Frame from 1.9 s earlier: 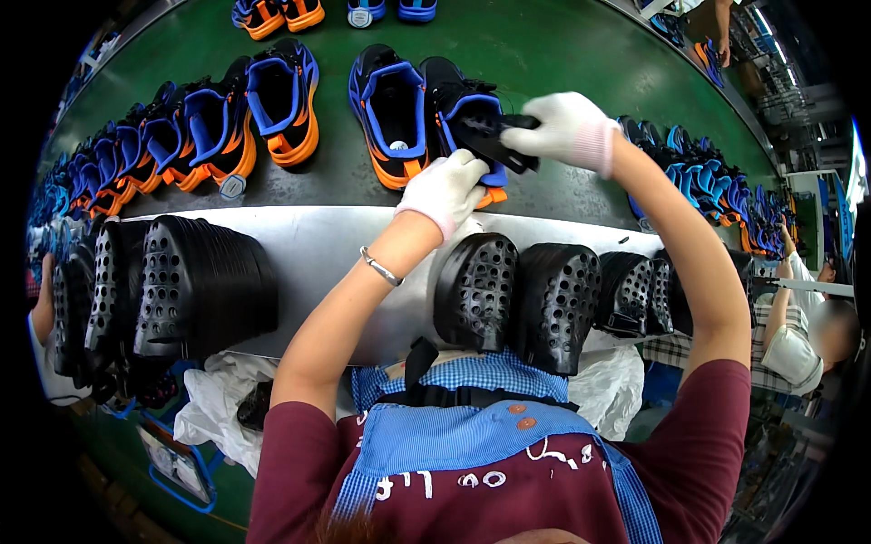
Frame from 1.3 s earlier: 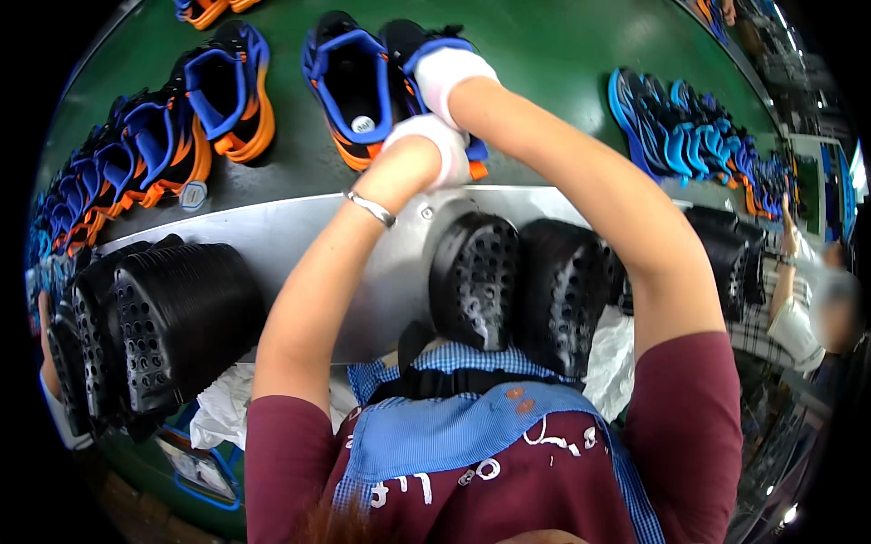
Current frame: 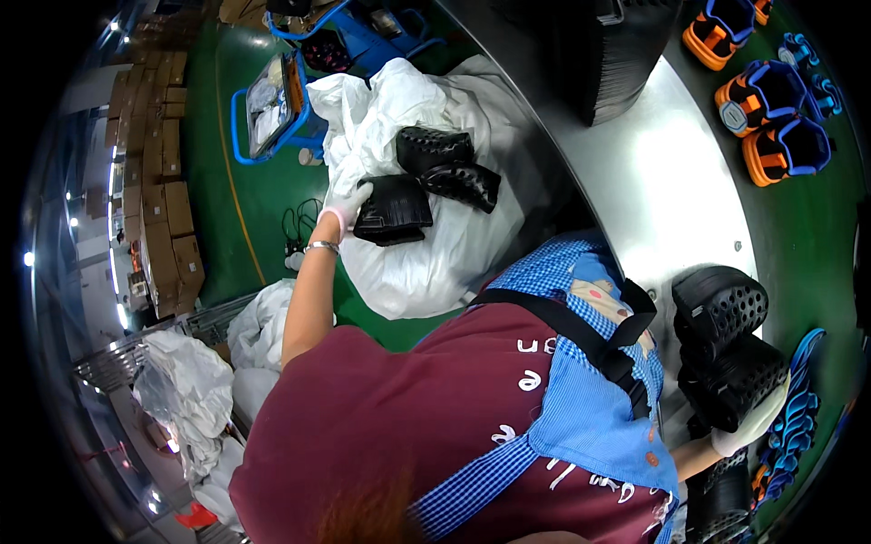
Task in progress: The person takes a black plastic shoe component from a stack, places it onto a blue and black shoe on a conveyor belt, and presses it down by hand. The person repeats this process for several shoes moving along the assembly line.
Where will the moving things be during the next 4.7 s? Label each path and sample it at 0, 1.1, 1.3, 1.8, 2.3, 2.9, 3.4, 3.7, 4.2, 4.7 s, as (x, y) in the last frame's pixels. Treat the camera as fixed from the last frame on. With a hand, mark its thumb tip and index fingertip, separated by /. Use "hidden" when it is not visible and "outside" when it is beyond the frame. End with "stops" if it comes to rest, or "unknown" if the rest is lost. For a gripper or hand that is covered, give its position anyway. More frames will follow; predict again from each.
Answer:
stack of black shoe inserts: (373, 211) (344, 219) (322, 196) (771, 333) (754, 345) (737, 326) (731, 349) stops
blue and black sneaker with tag: (797, 388) (797, 388) (797, 388) (797, 388) (797, 388) (797, 388) (793, 344) (801, 305) (809, 270) (809, 270)
blue and black sneaker: hidden hidden hidden (803, 387) (803, 387) (803, 387) (797, 371) (787, 361) (795, 301) (795, 301)
left hand: (367, 185)/(358, 186) (356, 193)/(355, 200) (332, 167)/(331, 161) (734, 311)/(764, 233) (735, 317)/(765, 257) (744, 297)/(746, 283) (735, 302)/(739, 293) (734, 299)/(737, 291) (736, 293)/(737, 293) (746, 270)/(750, 259)
right hand: (767, 392)/(785, 375) (776, 397)/(781, 369) (773, 389)/(780, 367) (764, 375)/(774, 358) (752, 374)/(764, 361) (758, 392)/(768, 380) (790, 371)/(787, 381) (811, 326)/(800, 343) (806, 371)/(802, 367) (687, 459)/(712, 459)

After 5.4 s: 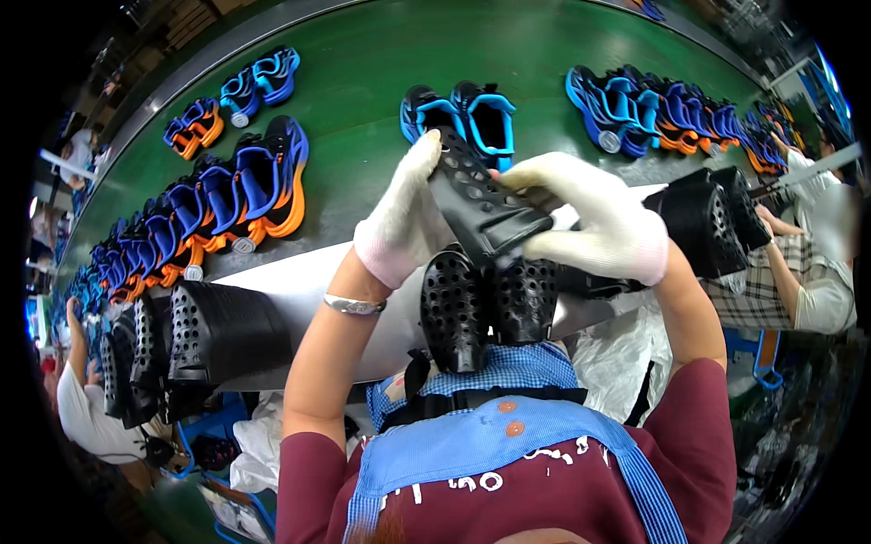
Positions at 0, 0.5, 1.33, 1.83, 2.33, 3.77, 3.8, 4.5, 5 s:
blue and black sneaker with tag: (430, 117) (430, 117) (419, 129) (421, 131) (416, 130) (370, 148) stops
black perforated shoe insert: (479, 201) (425, 178) (435, 134) hidden hidden hidden hidden hidden hidden
black perforated shoe insert: (640, 241) (640, 241) hidden hidden hidden (665, 231) (667, 231) (472, 170) (498, 159)
left hand: (419, 138)/(469, 152) (386, 130)/(405, 140) (454, 172)/(447, 160) (460, 189)/(452, 178) (459, 186)/(445, 177) (399, 164)/(383, 169) (397, 166)/(381, 166) (480, 172)/(492, 144) (489, 170)/(479, 159)
right hand: (528, 250)/(517, 178) (436, 199)/(454, 190) (444, 141)/(456, 137) (438, 144)/(436, 141) (448, 144)/(443, 140) (671, 263)/(689, 245) (674, 265)/(692, 248) (538, 220)/(547, 174) (531, 176)/(552, 174)

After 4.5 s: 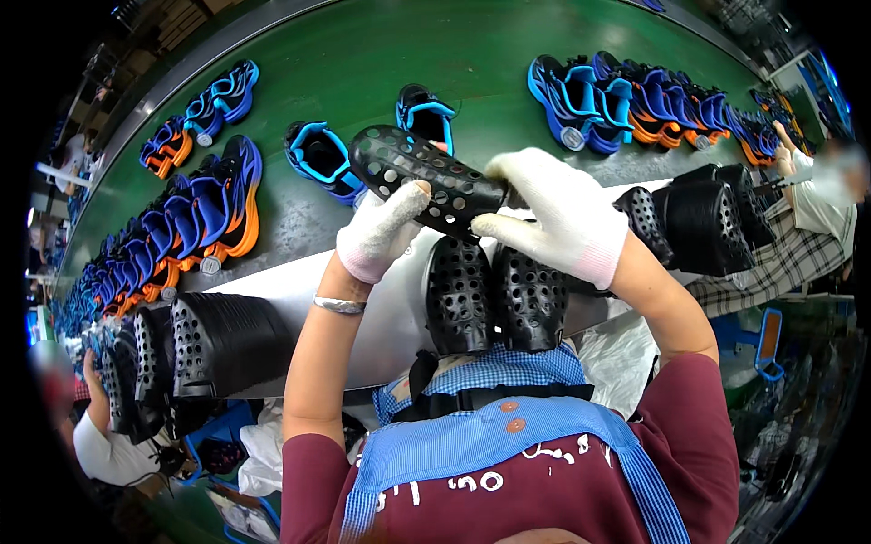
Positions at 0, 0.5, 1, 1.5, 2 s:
blue and black sneaker: (426, 120) (426, 120) (418, 126) (415, 127) (410, 139)
black perforated shoe insert: (425, 178) (450, 160) (430, 129) hidden hidden
left hand: (424, 185)/(442, 150) (443, 177)/(437, 164) (458, 169)/(453, 159) (464, 182)/(452, 182) (432, 184)/(415, 180)
right hand: (489, 231)/(499, 180) (484, 183)/(509, 177) (446, 130)/(459, 128) (424, 134)/(428, 137) (478, 113)/(484, 112)

